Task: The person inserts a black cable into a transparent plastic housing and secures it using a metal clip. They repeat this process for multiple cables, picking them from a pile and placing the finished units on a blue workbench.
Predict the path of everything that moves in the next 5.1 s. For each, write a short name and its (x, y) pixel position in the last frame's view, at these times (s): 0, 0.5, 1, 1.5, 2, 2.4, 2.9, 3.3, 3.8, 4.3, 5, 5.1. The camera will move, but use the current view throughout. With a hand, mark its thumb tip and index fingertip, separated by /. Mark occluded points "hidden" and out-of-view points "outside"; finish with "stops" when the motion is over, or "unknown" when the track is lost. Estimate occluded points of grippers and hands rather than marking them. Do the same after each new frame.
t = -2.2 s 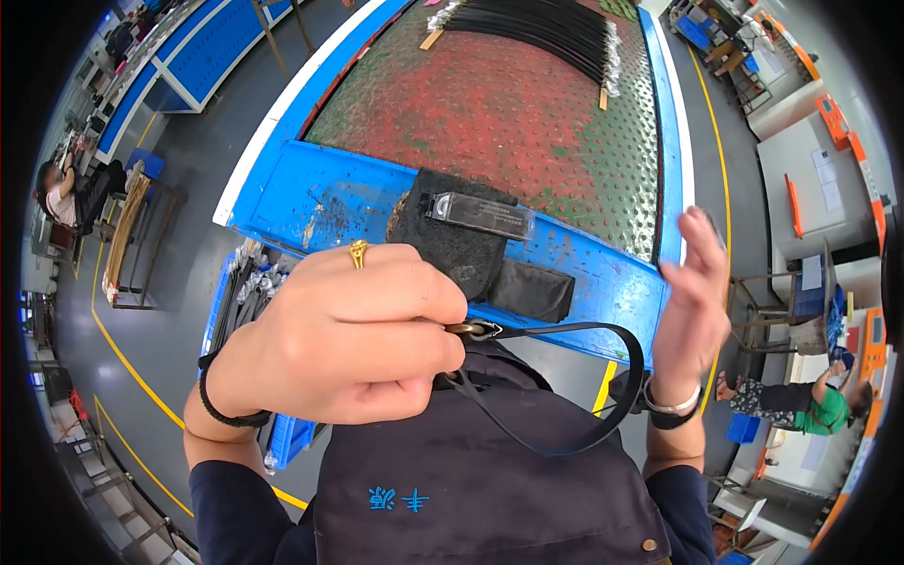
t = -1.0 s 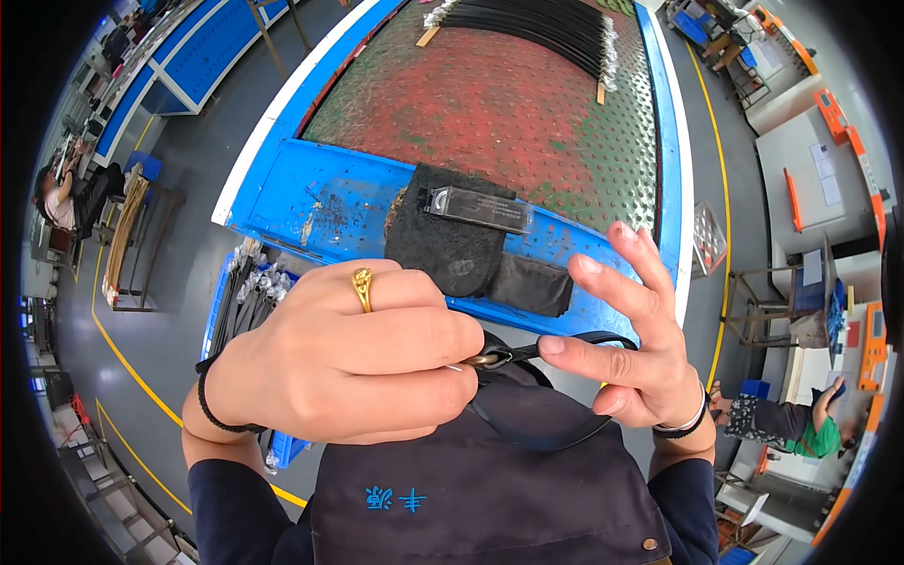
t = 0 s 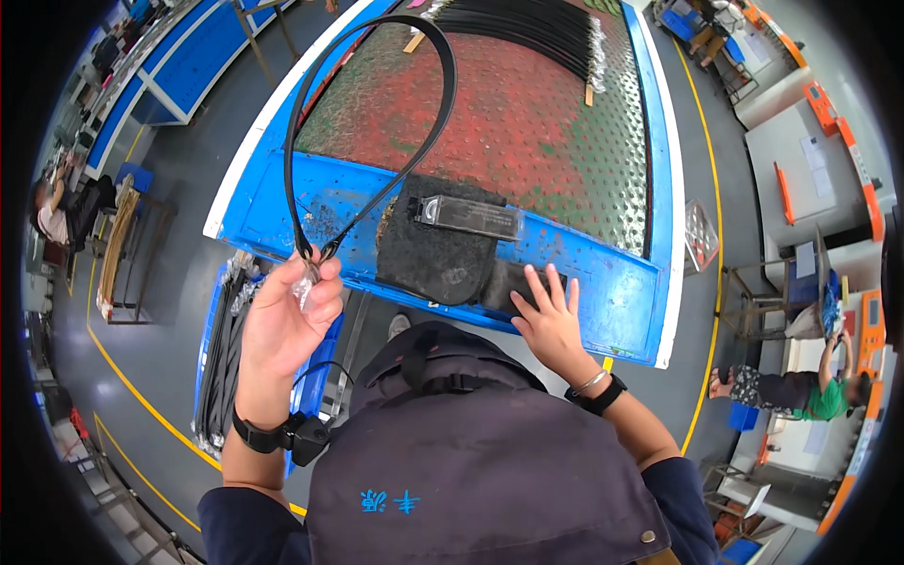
black strap with metal clasps: (410, 20) (357, 1) (308, 34) (435, 44) (590, 118) (569, 127) (562, 115) (611, 105) (616, 101) (613, 113) (442, 73) (447, 76)
transparent plastic applicator box: (469, 216) (469, 216) (467, 220) (658, 206) (630, 339) (615, 339) (619, 343) (622, 346) (650, 333) (637, 349) (463, 205) (466, 206)
left hand: (296, 258)/(314, 253) (229, 272)/(236, 259) (235, 271)/(233, 265) (285, 250)/(285, 241) (413, 318)/(430, 303) (411, 321)/(424, 308) (401, 323)/(416, 304) (411, 330)/(435, 317) (398, 329)/(425, 318) (404, 331)/(421, 318) (256, 255)/(260, 260) (260, 260)/(262, 265)
right hand: (518, 320)/(518, 296) (528, 251)/(536, 217) (507, 248)/(521, 209) (708, 235)/(688, 188) (717, 370)/(741, 234) (702, 381)/(743, 245) (698, 392)/(748, 253) (720, 370)/(735, 233) (744, 345)/(743, 232) (717, 393)/(752, 263) (515, 218)/(532, 186) (506, 217)/(525, 186)

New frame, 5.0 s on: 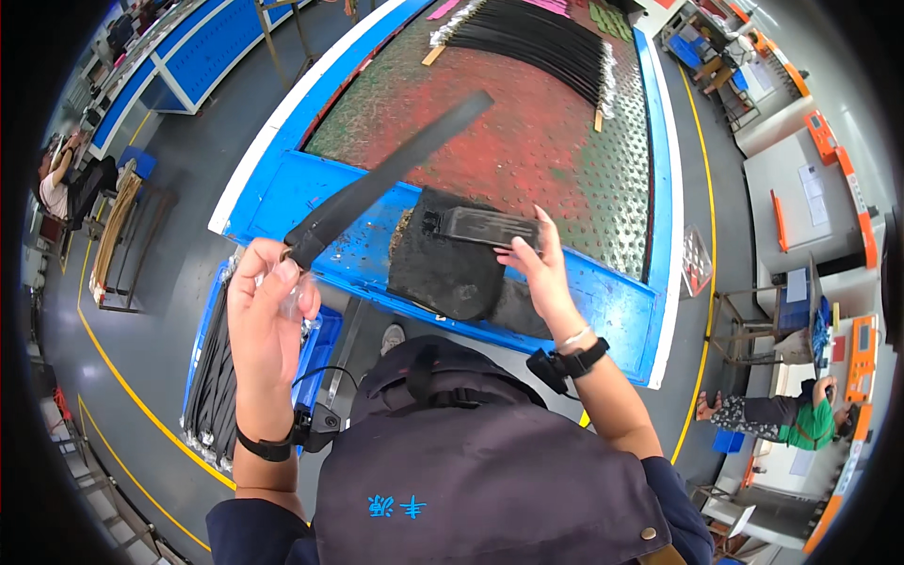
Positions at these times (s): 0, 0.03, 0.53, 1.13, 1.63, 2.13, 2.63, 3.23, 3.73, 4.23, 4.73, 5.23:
black strap with metal clasps: (482, 100) (487, 103) (548, 71) (658, 93) (659, 104) (609, 197) (636, 254) (619, 198) (632, 218) (610, 199) (550, 143) (486, 69)
left hand: (284, 261)/(285, 265) (288, 266)/(288, 271) (422, 313)/(413, 304) (487, 346)/(504, 345) (485, 342)/(497, 337) (447, 321)/(438, 312) (480, 354)/(473, 350) (452, 359)/(454, 352) (460, 371)/(462, 365) (438, 371)/(445, 364) (379, 290)/(362, 276) (365, 190)/(360, 190)
right hand: (526, 240)/(542, 210) (517, 239)/(536, 210) (527, 345)/(526, 328) (524, 406)/(523, 360) (573, 433)/(559, 379) (550, 340)/(550, 328) (543, 387)/(539, 352) (535, 339)/(538, 326) (564, 415)/(548, 361) (568, 368)/(554, 313) (526, 335)/(534, 312) (485, 267)/(490, 242)

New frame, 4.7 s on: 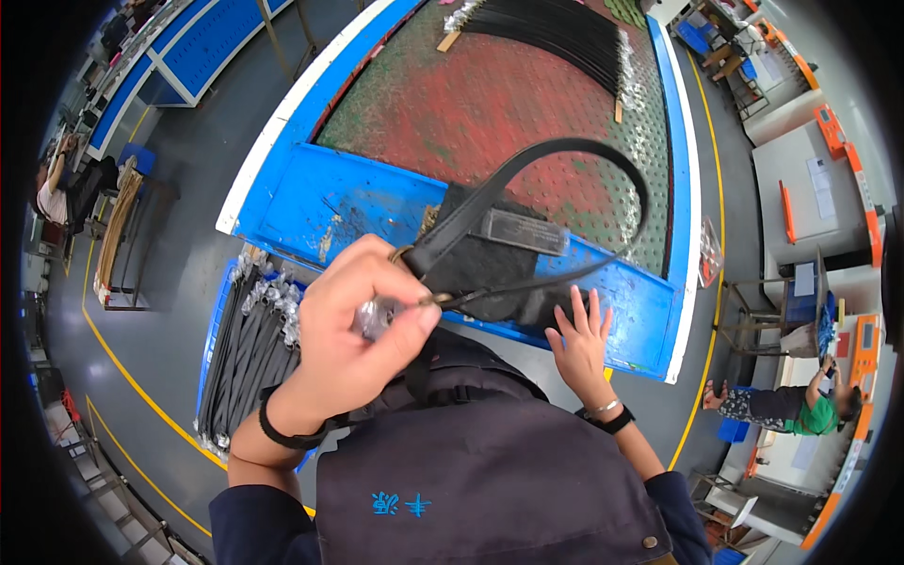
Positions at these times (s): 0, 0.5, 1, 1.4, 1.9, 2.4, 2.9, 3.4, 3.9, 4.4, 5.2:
black strap with metal clasps: (621, 160) (516, 42) outside (554, 47) (544, 64) (547, 40) (547, 46) stops
left hand: (434, 313)/(416, 299) (402, 193)/(396, 193) (445, 162)/(459, 155) (366, 89)/(369, 81) (418, 44)/(416, 44) (449, 31)/(449, 32) (447, 31)/(446, 32) (443, 34)/(442, 31) (447, 34)/(446, 32) (448, 34)/(445, 27) (270, 174)/(266, 168)
right hand: (554, 332)/(562, 309) (528, 274)/(532, 246) (481, 169)/(463, 174) (656, 208)/(659, 216) (647, 166)/(650, 166) (630, 111)/(632, 112) (621, 111)/(623, 112) (624, 106)/(623, 106) (626, 106)/(626, 107) (626, 109)/(626, 107) (655, 218)/(651, 209)

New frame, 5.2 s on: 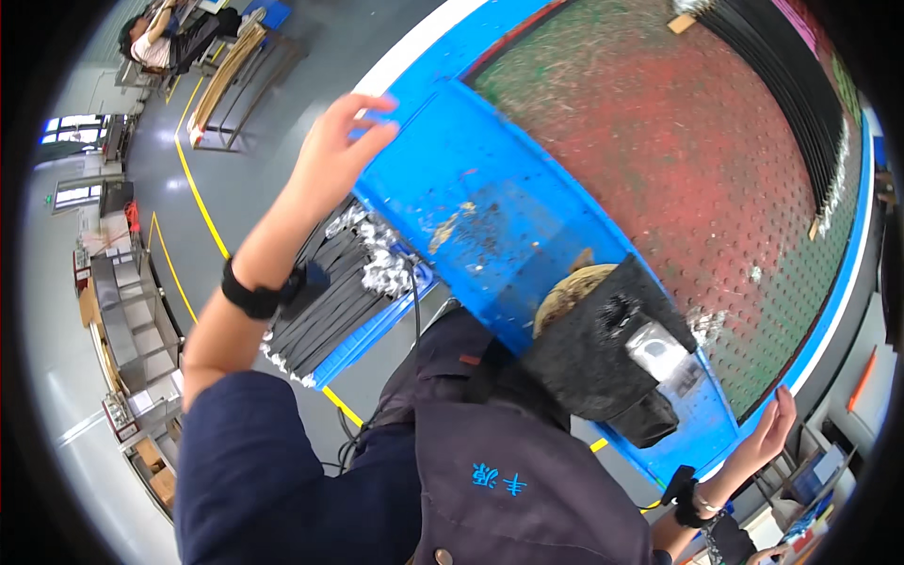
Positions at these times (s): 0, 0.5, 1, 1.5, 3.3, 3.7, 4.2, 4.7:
black strap with metal clasps: hidden hidden (283, 277) (334, 460) (682, 529) (677, 517) (696, 527) (700, 529)
left hand: (392, 129)/(390, 112) (357, 272)/(351, 259) (288, 249)/(294, 256) (359, 466)/(376, 455) (561, 491)/(551, 463) (509, 512)/(513, 482) (502, 501)/(506, 492) (504, 497)/(507, 489)
right hand: (775, 404)/(779, 390) (736, 463)/(737, 452) (735, 486)/(736, 474) (680, 510)/(672, 485) (592, 507)/(599, 492) (575, 513)/(587, 492) (577, 521)/(590, 505) (585, 509)/(594, 495)

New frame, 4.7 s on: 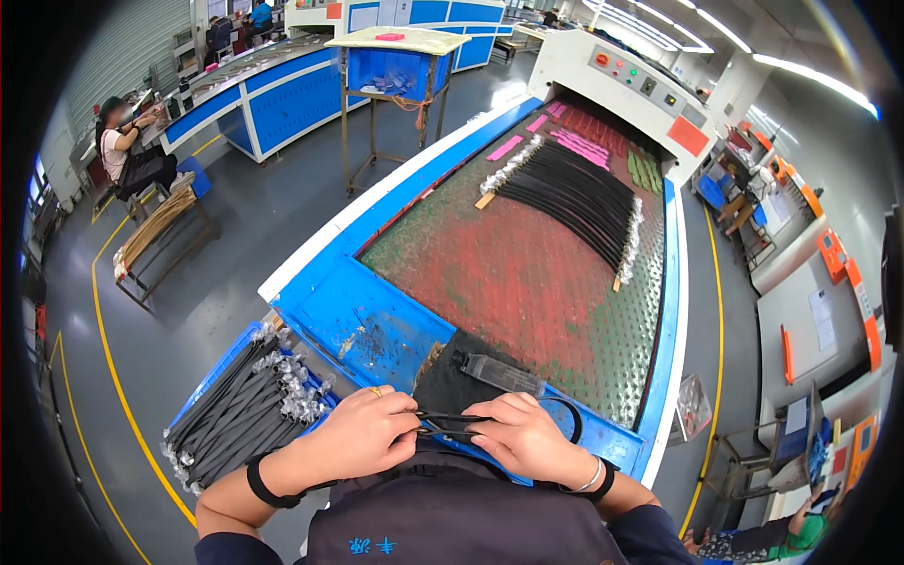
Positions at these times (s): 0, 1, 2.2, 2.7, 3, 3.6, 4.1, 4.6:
transparent plastic applicator box: (500, 374) (502, 375) (587, 383) (543, 410) (535, 410) (533, 408) (562, 407) (547, 419)
black strap with metal clasps: (576, 415) (546, 392) (562, 435) (547, 456) (541, 453) (536, 451) (539, 449) (525, 468)
left hand: (411, 437)/(411, 431) (324, 419)/(340, 404) (389, 432)/(386, 428) (406, 450)/(396, 446) (408, 449)/(394, 447) (415, 448)/(397, 446) (402, 452)/(394, 444) (415, 464)/(403, 453)
right hand: (478, 443)/(479, 434) (517, 399)/(533, 366) (669, 402)/(656, 330) (630, 428)/(622, 340) (624, 430)/(618, 341) (622, 429)/(619, 343) (647, 422)/(643, 345) (639, 429)/(625, 344)

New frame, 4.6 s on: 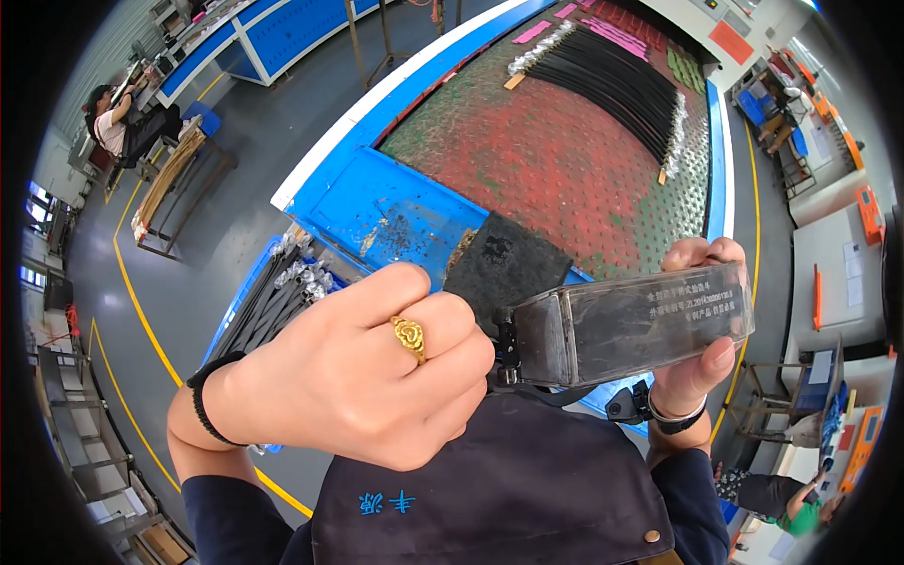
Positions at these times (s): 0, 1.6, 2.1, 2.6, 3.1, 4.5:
transparent plastic applicator box: (631, 326) (537, 257) stops
black strap with metal clasps: (579, 393) (667, 220) (700, 266) (694, 276) (639, 251) (589, 354)
left hand: (433, 385)/(415, 372) (447, 302)/(461, 278) (487, 329)/(516, 310) (485, 336)/(506, 318) (434, 303)/(447, 286) (438, 335)/(422, 311)
right hand: (731, 350)/(703, 230) (552, 359)/(558, 343) (548, 419)/(561, 345) (546, 416)/(564, 331) (682, 340)/(680, 300) (678, 263)/(636, 229)

